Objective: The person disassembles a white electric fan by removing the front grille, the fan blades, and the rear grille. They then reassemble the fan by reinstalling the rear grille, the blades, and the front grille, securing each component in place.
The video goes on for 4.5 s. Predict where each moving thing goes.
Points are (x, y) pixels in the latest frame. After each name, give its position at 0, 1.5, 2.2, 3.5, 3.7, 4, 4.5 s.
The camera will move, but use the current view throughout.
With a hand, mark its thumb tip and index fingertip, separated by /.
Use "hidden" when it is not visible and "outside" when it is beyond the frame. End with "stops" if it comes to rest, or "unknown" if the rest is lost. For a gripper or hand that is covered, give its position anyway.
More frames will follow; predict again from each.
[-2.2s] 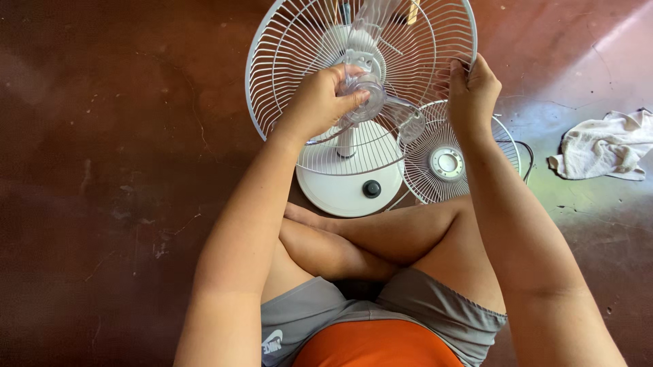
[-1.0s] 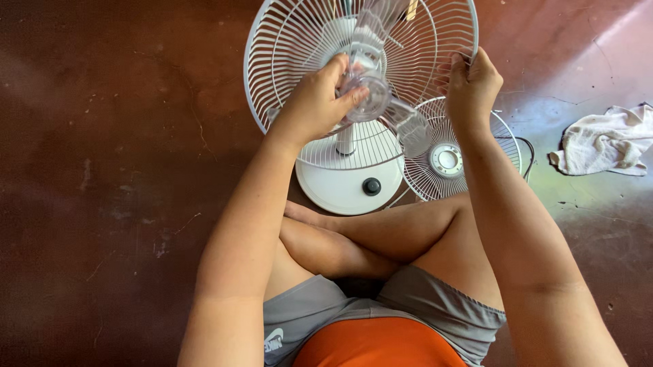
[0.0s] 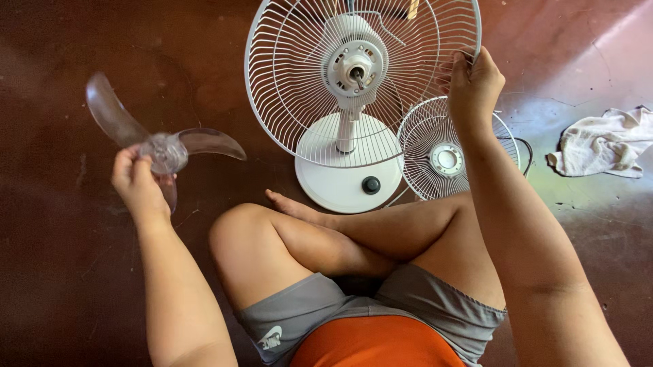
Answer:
clear plastic fan blade: (163, 154) (234, 195) (224, 193) stops
left hand: (145, 156)/(146, 147) (203, 172)/(202, 182) (266, 100)/(269, 89) stops
right hand: (458, 53)/(453, 58) (457, 55)/(451, 58) (455, 56)/(450, 60) (363, 84)/(342, 70) (362, 88)/(346, 59) (346, 95)/(368, 62) (361, 83)/(342, 70)

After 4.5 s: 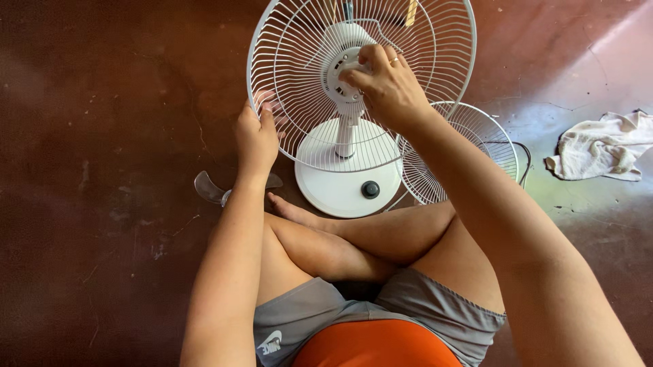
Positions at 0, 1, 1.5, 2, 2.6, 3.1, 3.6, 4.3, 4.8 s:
right hand: (361, 87)/(343, 74) (353, 95)/(363, 58) (363, 91)/(355, 64) (347, 103)/(370, 62) (366, 83)/(347, 68) (346, 96)/(367, 64) (346, 93)/(365, 54) (365, 87)/(350, 64) (354, 95)/(372, 66)

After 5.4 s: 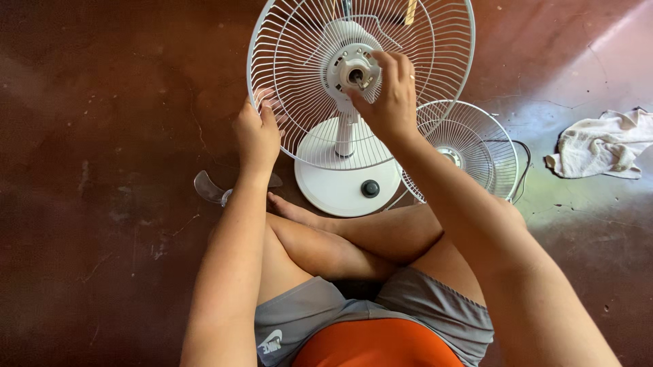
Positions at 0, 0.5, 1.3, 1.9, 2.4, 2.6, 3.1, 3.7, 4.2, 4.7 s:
right hand: (352, 91)/(373, 59) (346, 89)/(357, 61) (346, 90)/(361, 62) (350, 97)/(372, 69) (344, 87)/(349, 61) (346, 87)/(370, 52) (346, 88)/(357, 61) (348, 96)/(370, 68) (345, 89)/(361, 55) (346, 93)/(362, 66)

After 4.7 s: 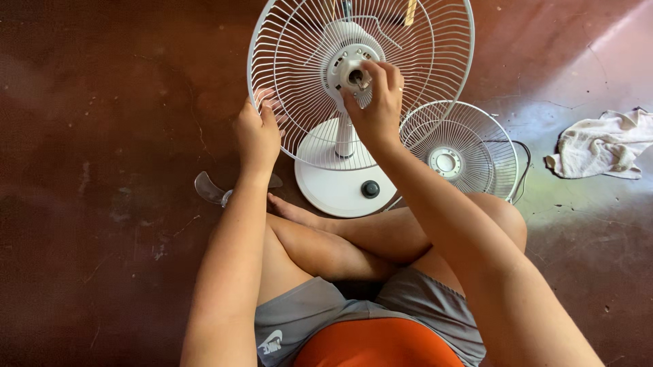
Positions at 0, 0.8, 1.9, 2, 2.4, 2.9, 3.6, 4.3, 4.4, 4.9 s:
right hand: (345, 94)/(362, 66) (345, 94)/(365, 65) (343, 86)/(351, 61) (343, 87)/(356, 57) (344, 105)/(370, 75) (341, 89)/(360, 55) (341, 85)/(350, 60) (343, 93)/(364, 65) (341, 86)/(356, 62) (344, 100)/(372, 70)

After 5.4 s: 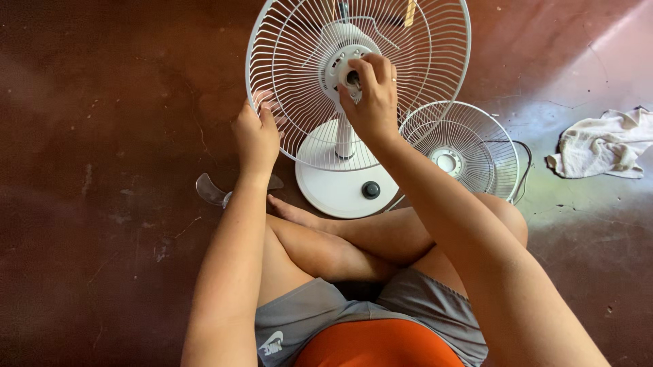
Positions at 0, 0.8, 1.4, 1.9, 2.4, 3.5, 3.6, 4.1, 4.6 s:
white plastic lock nut: (353, 77) (353, 74) (353, 77) (353, 79) (373, 97) hidden hidden hidden (337, 191)
right hand: (342, 88)/(353, 62) (342, 87)/(351, 61) (340, 105)/(370, 77) (344, 94)/(356, 66) (358, 112)/(379, 84) (340, 195)/(338, 188) (339, 194)/(338, 187) (329, 189)/(331, 177) (479, 76)/(497, 63)

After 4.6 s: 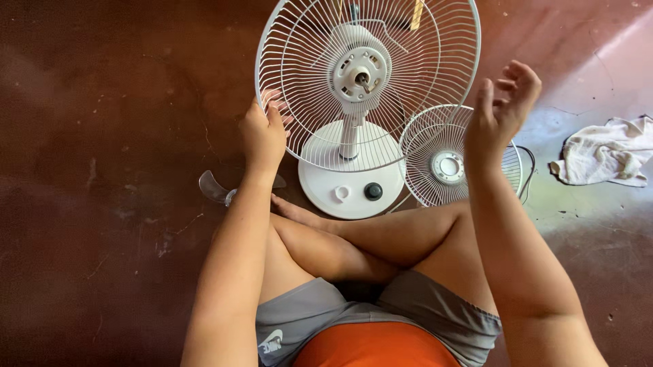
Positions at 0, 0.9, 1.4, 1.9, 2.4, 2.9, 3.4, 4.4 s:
white rear grille with handle: (360, 74) (356, 88) (253, 156) (211, 147) (224, 92) (258, 112) (267, 126) (266, 129)
left hand: (273, 104)/(279, 91) (253, 115)/(259, 103) (121, 212)/(130, 190) (165, 238)/(163, 218) (221, 151)/(209, 145) (264, 143)/(258, 140) (266, 159)/(267, 159) (252, 150)/(255, 154)
right hand: (485, 81)/(503, 69) (469, 120)/(467, 100) (381, 180)/(375, 145) (306, 150)/(304, 130) (342, 191)/(333, 188) (371, 201)/(364, 198) stops

